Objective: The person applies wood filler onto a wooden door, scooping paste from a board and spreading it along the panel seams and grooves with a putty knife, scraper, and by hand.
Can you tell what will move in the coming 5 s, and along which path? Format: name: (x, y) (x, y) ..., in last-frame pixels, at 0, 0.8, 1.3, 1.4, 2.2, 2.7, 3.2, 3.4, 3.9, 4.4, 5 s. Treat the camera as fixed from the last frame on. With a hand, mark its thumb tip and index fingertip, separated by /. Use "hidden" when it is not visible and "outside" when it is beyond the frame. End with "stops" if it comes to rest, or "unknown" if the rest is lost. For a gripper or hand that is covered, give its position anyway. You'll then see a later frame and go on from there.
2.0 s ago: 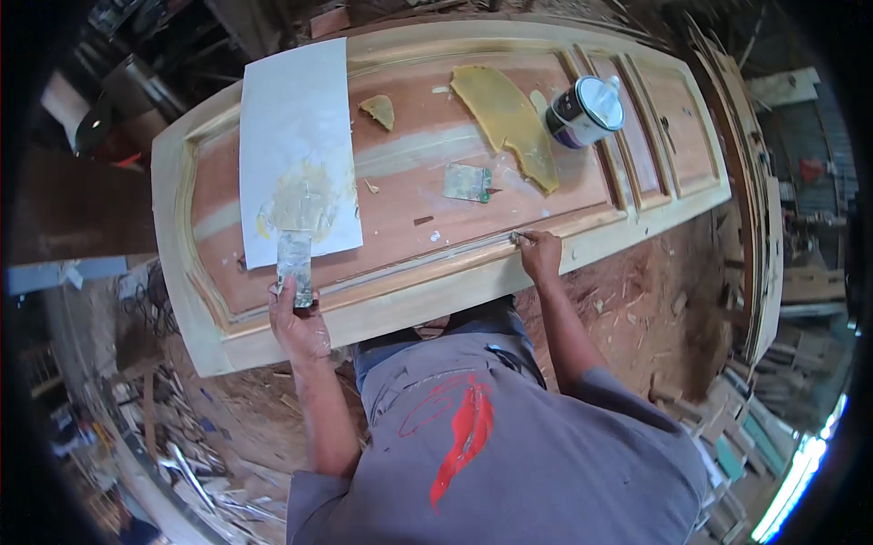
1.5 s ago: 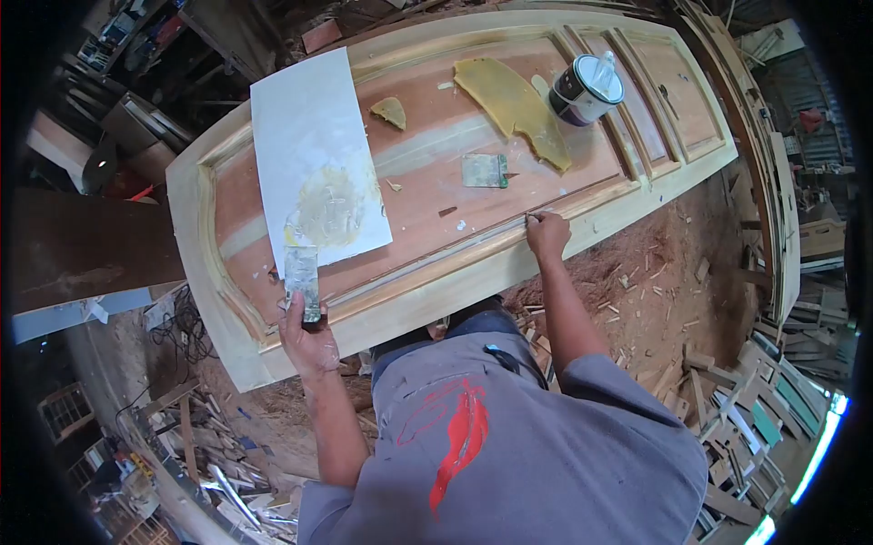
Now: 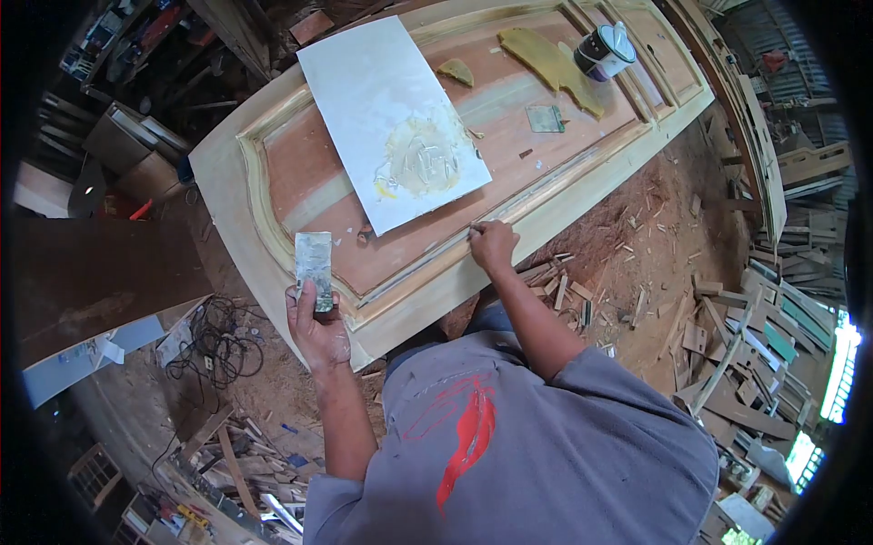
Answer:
wide metal putty scraper: (314, 268) (334, 258) (432, 228) (485, 219) (659, 127) (682, 144) (655, 118) (635, 108) (635, 103) (634, 93) (649, 112)
small narrow putty knife: (476, 229) (392, 285) (519, 212) (555, 195) (675, 132) (686, 138) (693, 124) (694, 112) (686, 112) (650, 94) (679, 105)
left hand: (307, 287)/(303, 285) (325, 275)/(320, 273) (420, 234)/(412, 228) (469, 225)/(461, 218) (659, 134)/(652, 134) (676, 152)/(685, 148) (656, 124)/(654, 123) (638, 114)/(637, 117) (637, 106)/(632, 106) (633, 84)/(621, 78) (645, 104)/(641, 103)
right hand: (473, 231)/(475, 227) (392, 291)/(393, 287) (524, 221)/(514, 211) (561, 203)/(551, 191) (678, 141)/(673, 131) (690, 139)/(680, 137) (696, 128)/(690, 126) (697, 115)/(692, 113) (688, 114)/(685, 112) (651, 95)/(646, 93) (679, 105)/(677, 103)

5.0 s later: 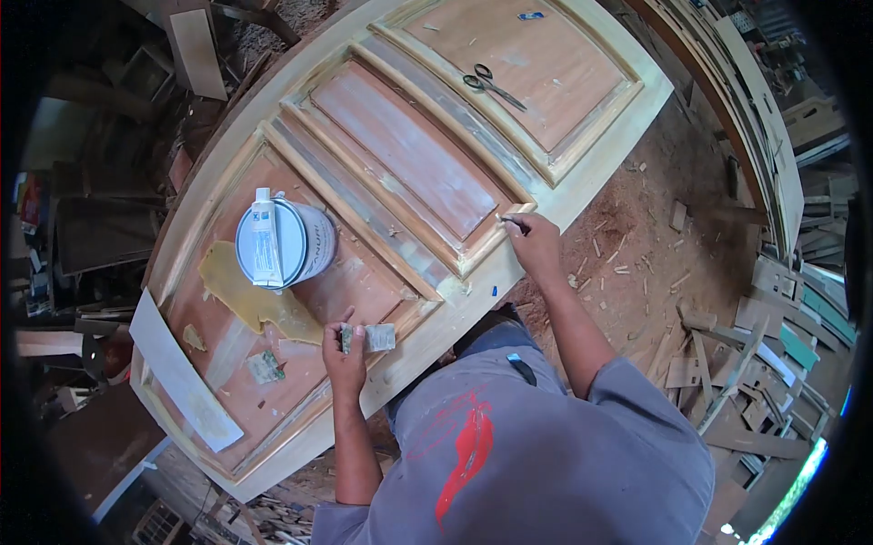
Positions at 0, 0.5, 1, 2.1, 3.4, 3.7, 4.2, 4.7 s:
wide metal putty scraper: (370, 338) (371, 333) (359, 333) (360, 335) (366, 333) (389, 331) (413, 355) (486, 405)
small narrow putty knife: (514, 222) (498, 216) (510, 209) (505, 208) (492, 239) (471, 246) (480, 232) (466, 253)
left hand: (357, 328)/(351, 329) (361, 324)/(352, 323) (350, 323)/(340, 324) (353, 324)/(344, 323) (356, 322)/(346, 321) (378, 323)/(367, 322) (400, 351)/(387, 349) (475, 405)/(461, 404)
right hand: (512, 225)/(511, 217) (499, 218)/(501, 217) (509, 211)/(511, 207) (509, 215)/(510, 210) (487, 242)/(490, 234) (470, 251)/(473, 245) (489, 236)/(480, 234) (482, 251)/(476, 250)

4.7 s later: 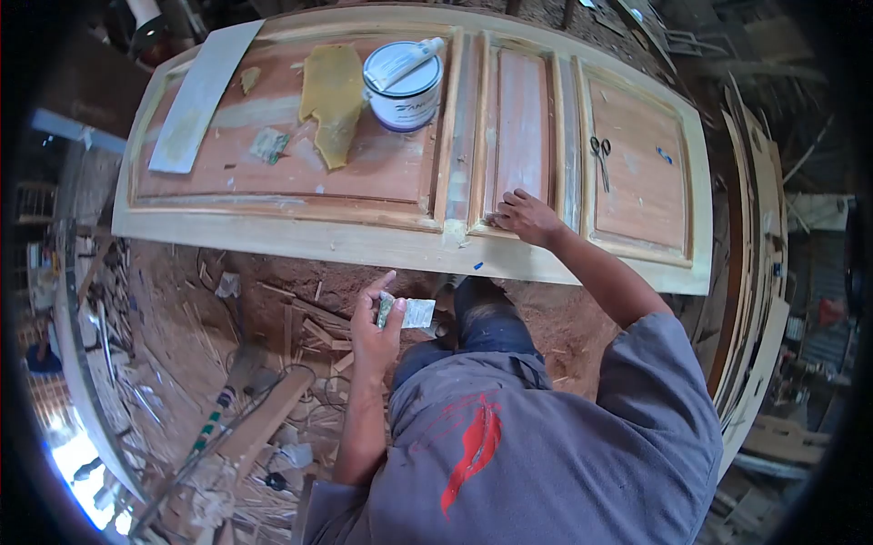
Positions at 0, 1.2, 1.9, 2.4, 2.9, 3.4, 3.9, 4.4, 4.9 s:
wide metal putty scraper: (408, 312) (519, 315) (521, 308) (526, 299) (523, 230) (507, 223) (261, 223) (179, 178) (173, 171)
small narrow putty knife: (494, 217) (493, 214) (496, 219) (535, 219) (571, 209) (571, 166) (344, 124) (178, 118) (162, 120)
left hand: (401, 301)/(390, 291) (510, 310)/(495, 312) (509, 304)/(497, 306) (517, 293)/(501, 295) (523, 244)/(511, 259) (511, 233)/(499, 247) (259, 230)/(258, 244) (175, 178)/(174, 186) (172, 173)/(169, 181)
right hand: (506, 225)/(501, 223) (510, 217)/(508, 217) (511, 225)/(510, 224) (551, 230)/(553, 228) (580, 212)/(567, 211) (578, 172)/(565, 169) (347, 128)/(341, 125) (180, 118)/(178, 116) (163, 120)/(163, 118)

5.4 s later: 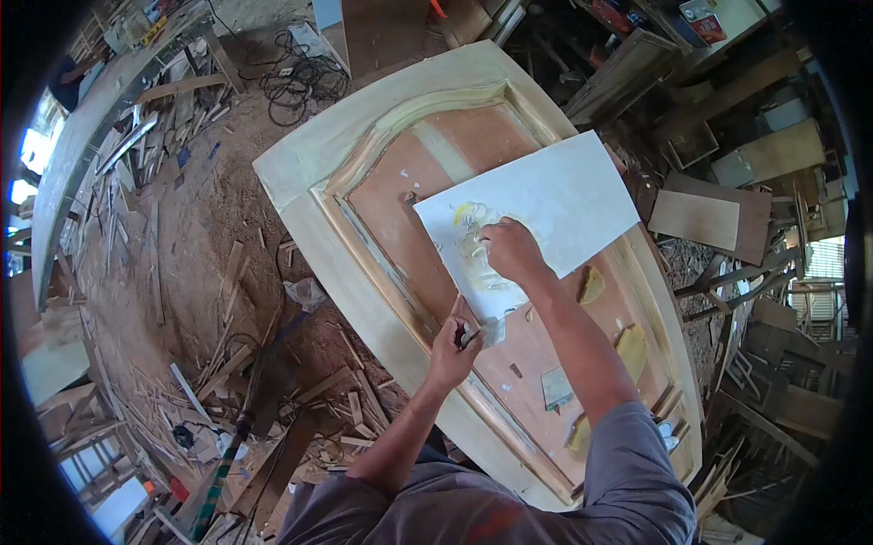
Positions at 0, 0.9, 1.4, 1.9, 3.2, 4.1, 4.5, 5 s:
wide metal putty scraper: (484, 332) (486, 333) (485, 334) (485, 335) (524, 357) (603, 531) (605, 519) (622, 507)
small narrow putty knife: (484, 236) (495, 207) (494, 220) (497, 230) (577, 324) (628, 521) (641, 486) (622, 500)
left hand: (482, 333)/(468, 332) (483, 335)/(469, 333) (482, 336)/(467, 332) (482, 334)/(467, 331) (513, 354)/(501, 353) (606, 527)/(606, 525) (607, 516)/(606, 512) (623, 503)/(622, 499)
right hand: (490, 242)/(486, 241) (494, 210)/(495, 208) (498, 221)/(496, 219) (499, 230)/(498, 228) (582, 332)/(579, 321) (626, 524)/(626, 521) (640, 489)/(642, 486) (622, 503)/(624, 499)

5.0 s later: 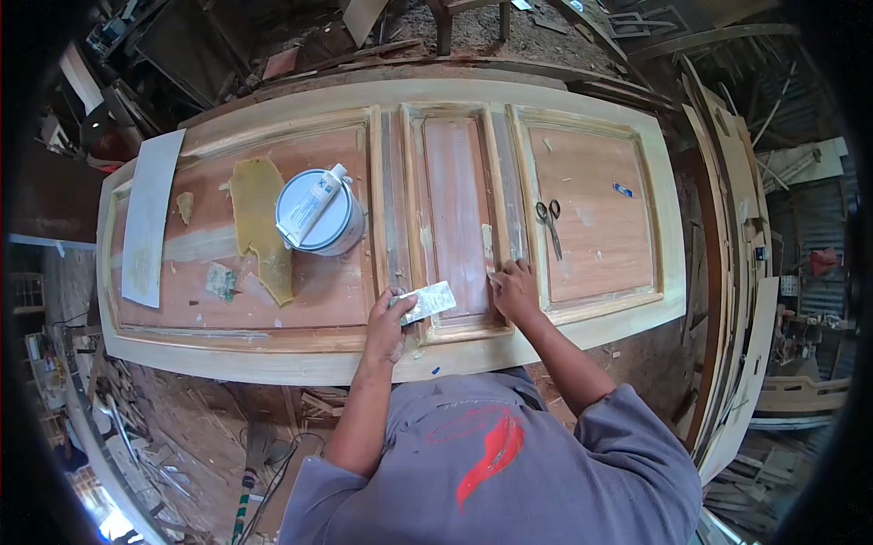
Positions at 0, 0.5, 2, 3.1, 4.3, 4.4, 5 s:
wide metal putty scraper: (426, 302) (431, 319) (431, 332) (435, 333) (442, 337) stops
small narrow putty knife: (491, 275) (486, 217) (489, 221) (489, 219) (502, 312) (497, 312) (491, 282)
left hand: (413, 297)/(406, 294) (419, 316)/(410, 315) (414, 329)/(409, 328) (421, 330)/(415, 330) (427, 334)/(420, 332) stops
right hand: (498, 279)/(492, 272) (487, 221)/(484, 220) (493, 223)/(487, 223) (495, 220)/(488, 220) (506, 313)/(501, 312) (503, 311)/(499, 312) (499, 289)/(495, 281)

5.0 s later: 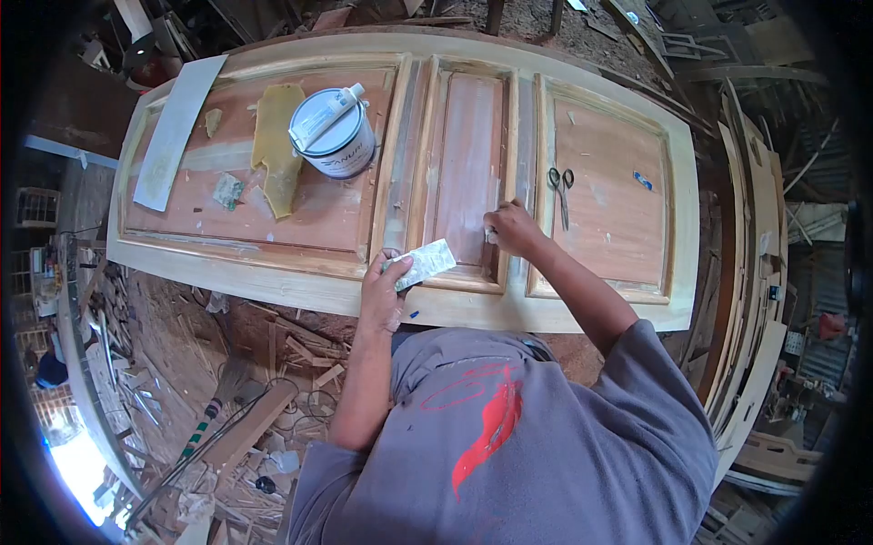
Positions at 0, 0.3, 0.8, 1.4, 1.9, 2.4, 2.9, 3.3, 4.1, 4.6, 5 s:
wide metal putty scraper: (423, 263) (420, 262) (422, 258) (422, 257) (424, 256) (427, 253) (429, 251) (425, 250) (422, 233) (424, 230) (355, 249)
small narrow putty knife: (488, 232) (484, 259) (486, 238) (488, 235) (486, 238) (485, 252) (488, 234) (485, 255) (504, 135) (516, 195) (421, 170)
left hand: (407, 258)/(400, 256) (404, 256)/(398, 254) (405, 251)/(398, 250) (407, 251)/(399, 248) (407, 251)/(401, 247) (413, 246)/(405, 245) (414, 244)/(405, 243) (411, 242)/(403, 240) (407, 226)/(401, 224) (412, 224)/(405, 223) (340, 247)/(334, 246)
right hand: (495, 240)/(493, 231) (492, 267)/(487, 257) (494, 244)/(485, 227) (495, 240)/(488, 222) (492, 241)/(484, 227) (492, 254)/(481, 240) (494, 235)/(485, 224) (492, 256)/(481, 243) (503, 138)/(506, 125) (510, 198)/(510, 191) (426, 169)/(419, 166)

